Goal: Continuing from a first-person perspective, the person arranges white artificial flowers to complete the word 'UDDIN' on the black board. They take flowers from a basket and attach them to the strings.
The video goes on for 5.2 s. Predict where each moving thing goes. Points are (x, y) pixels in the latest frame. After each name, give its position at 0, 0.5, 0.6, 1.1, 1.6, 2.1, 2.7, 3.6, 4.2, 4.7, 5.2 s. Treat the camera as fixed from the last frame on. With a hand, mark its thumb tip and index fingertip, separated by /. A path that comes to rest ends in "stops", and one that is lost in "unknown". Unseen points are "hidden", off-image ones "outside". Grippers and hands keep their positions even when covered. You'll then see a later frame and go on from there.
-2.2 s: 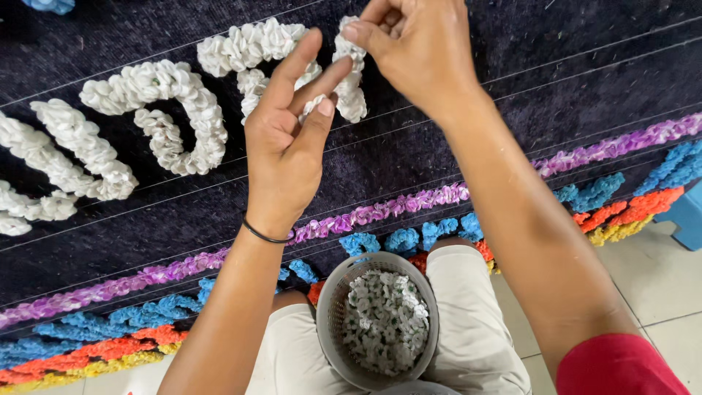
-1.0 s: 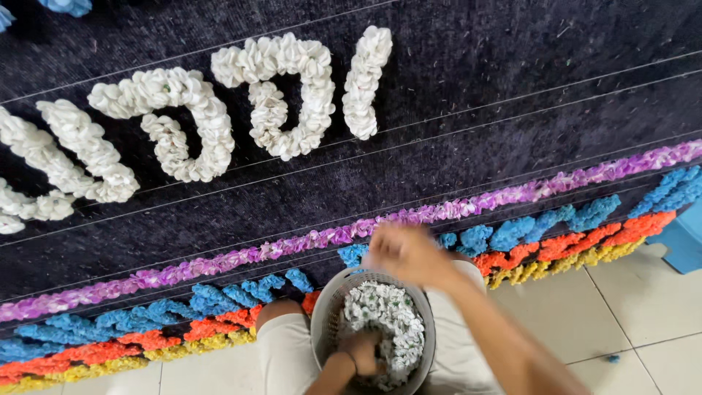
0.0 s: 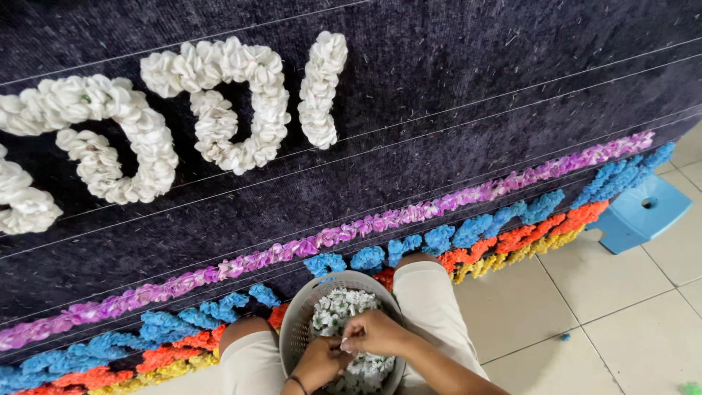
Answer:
white artificial flower: (347, 343) (368, 231) (377, 175) (327, 21) (334, 20) stops
white artificial flower: hidden (334, 331) (336, 322) (325, 241) (320, 215) (358, 150) (335, 121) stops
white artificial flower: hidden hidden hidden hidden (308, 231) (321, 207) (322, 209) (304, 44) (314, 26) stops
white artificial flower: hidden hidden hidden hidden hidden (300, 219) (309, 231) (325, 202) (314, 214) (339, 227) (339, 202)
left hand: (358, 357)/(360, 360) (337, 333)/(342, 340) (337, 327)/(343, 332) (329, 252)/(336, 262) (341, 222)/(338, 230) (327, 218)/(328, 206) (313, 202)/(322, 207) (321, 194)/(328, 201) (305, 205)/(317, 218) (338, 221)/(348, 231) (361, 206)/(356, 190)
right hand: (342, 353)/(344, 350) (370, 241)/(362, 240) (379, 186)/(371, 174) (326, 21)/(332, 29) (329, 210)/(326, 211) (364, 154)/(356, 148) (345, 144)/(361, 152) (314, 34)/(318, 47) (363, 152)/(371, 152) (342, 231)/(343, 223) (360, 207)/(361, 191)

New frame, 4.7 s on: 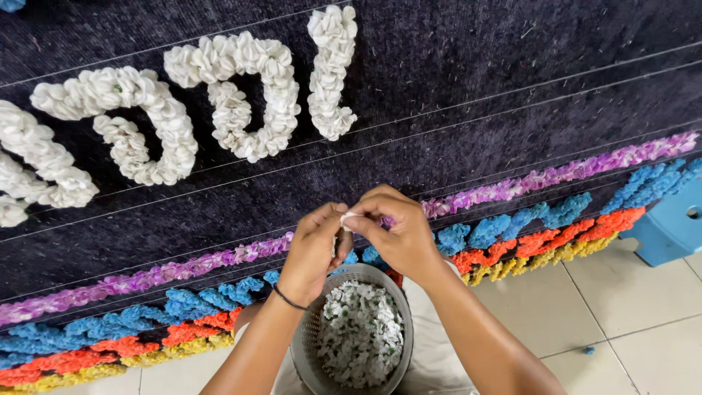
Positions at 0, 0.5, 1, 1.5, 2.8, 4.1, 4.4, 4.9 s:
white artificial flower: (344, 117) (344, 117) (366, 124) (346, 134) (341, 125) (343, 118) stops
white artificial flower: (347, 221) (345, 196) (323, 193) (320, 175) (341, 198) (389, 121) (403, 28) (392, 115)
left hand: (346, 216)/(356, 225) (366, 201)/(363, 185) (332, 199)/(333, 191) (327, 179)/(330, 171) (353, 208)/(351, 183) (348, 243)/(366, 240) (383, 357)/(383, 342) (386, 358)/(392, 342)
right hand: (348, 225)/(350, 217) (366, 202)/(367, 186) (367, 134)/(372, 139) (348, 135)/(343, 140) (342, 125)/(344, 125) (388, 136)/(389, 123) (413, 20)/(414, 30) (394, 112)/(396, 117)

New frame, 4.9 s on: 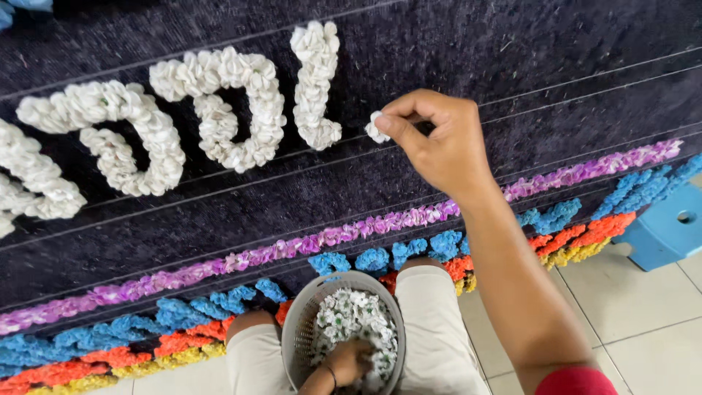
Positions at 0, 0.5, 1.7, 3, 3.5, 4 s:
white artificial flower: hidden hidden (363, 278) (357, 141) (359, 98) (366, 100)
left hand: (382, 369)/(388, 352) (374, 342)/(375, 349) (358, 290)/(363, 289) (371, 165)/(345, 107) (394, 205)/(391, 141) (373, 373)/(362, 341)
right hand: (380, 124)/(382, 129) (368, 117)/(381, 129) (364, 288)/(359, 271) (355, 147)/(357, 146) (361, 99)/(375, 106) (364, 101)/(374, 90)

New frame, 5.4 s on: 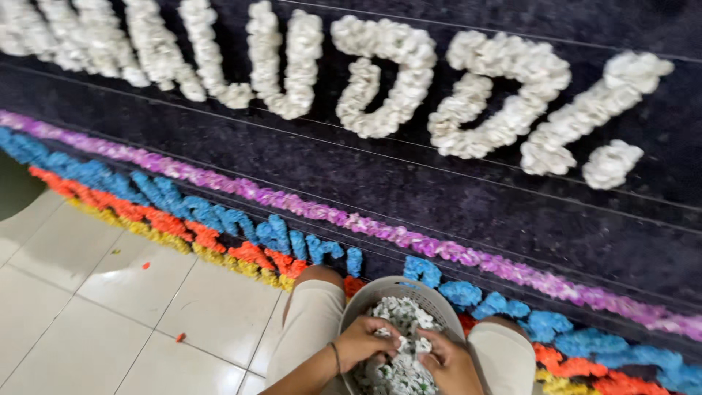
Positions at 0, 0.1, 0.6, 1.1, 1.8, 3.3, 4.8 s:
white artificial flower: (421, 345) (410, 342) (441, 330) (592, 236) (661, 147) stops
white artificial flower: hidden hidden (384, 311) (450, 278) (585, 185) (698, 143) (665, 137)
white artificial flower: hidden hidden hidden (440, 273) (570, 183) (606, 204) outside
left hand: (404, 348)/(404, 343) (408, 345)/(406, 343) (400, 323)/(407, 314) (457, 287)/(455, 281) (579, 192)/(568, 190) (600, 209)/(594, 217) (417, 388)/(408, 367)
right hand: (421, 358)/(416, 334) (414, 348)/(412, 332) (430, 352)/(428, 334) (596, 239)/(598, 229) (656, 149)/(685, 173) (700, 148)/(697, 150) (694, 149)/(689, 165)

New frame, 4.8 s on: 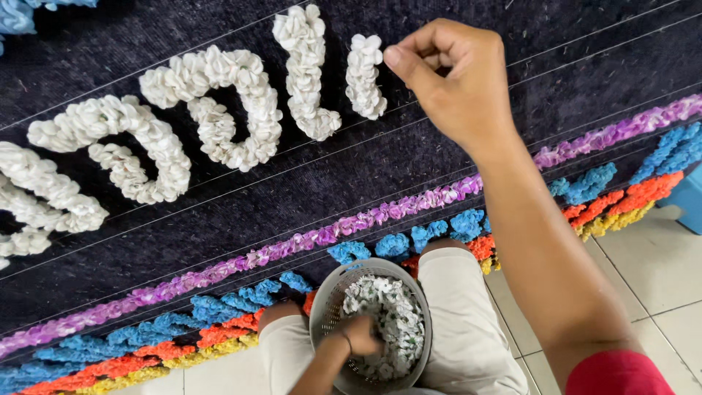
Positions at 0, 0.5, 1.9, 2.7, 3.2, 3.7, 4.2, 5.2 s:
white artificial flower: hidden hidden (386, 53) (382, 29) (361, 16) (368, 33) stops
white artificial flower: hidden hidden (326, 220) (332, 169) (339, 116) (389, 7) (373, 9) (373, 9)
white artificial flower: hidden hidden (315, 227) (335, 165) (324, 153) hidden hidden outside
left hand: (395, 357)/(384, 342) (399, 376)/(397, 368) (344, 234)/(344, 216) (343, 98)/(370, 111) (333, 83)/(373, 108) (376, 110)/(372, 35) (352, 95)/(343, 15) (405, 334)/(387, 329)
right hand: (391, 58)/(399, 71) (385, 72)/(389, 83) (400, 48)/(396, 52) (380, 25)/(387, 41) (351, 19)/(378, 31) (395, 1)/(404, 15) (365, 29)/(391, 38) (389, 232)/(391, 236)

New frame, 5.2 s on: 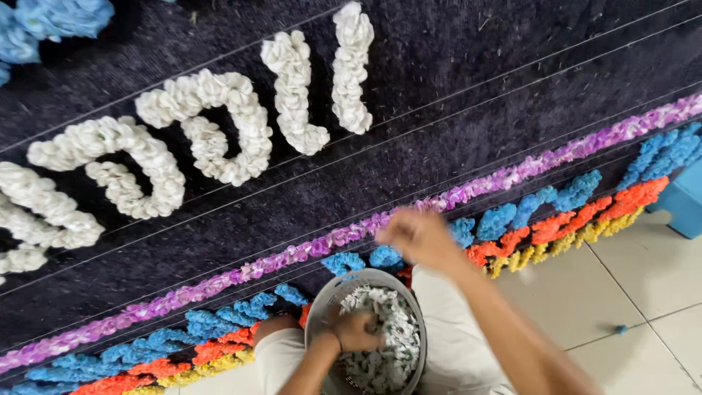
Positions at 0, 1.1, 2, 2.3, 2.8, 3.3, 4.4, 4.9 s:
white artificial flower: hidden hidden (425, 121) (405, 111) (395, 105) hidden (397, 104) (397, 104)
white artificial flower: hidden hidden (396, 264) (404, 213) (387, 173) (398, 107) (393, 96) (393, 96)
white artificial flower: hidden hidden hidden (390, 226) (371, 194) (384, 209) (395, 84) (397, 83)
left hand: (398, 344)/(381, 340) (425, 319)/(429, 319) (419, 266)/(418, 243) (414, 221)/(418, 189) (397, 181)/(384, 139) (413, 195)/(418, 196) (417, 171)/(417, 150) (440, 357)/(431, 342)
right hand: (378, 243)/(381, 246) (448, 292)/(432, 258) (426, 121)/(426, 121) (406, 111)/(406, 110) (390, 105)/(424, 110) (400, 105)/(404, 111) (400, 89)/(413, 98) (462, 196)/(467, 197)

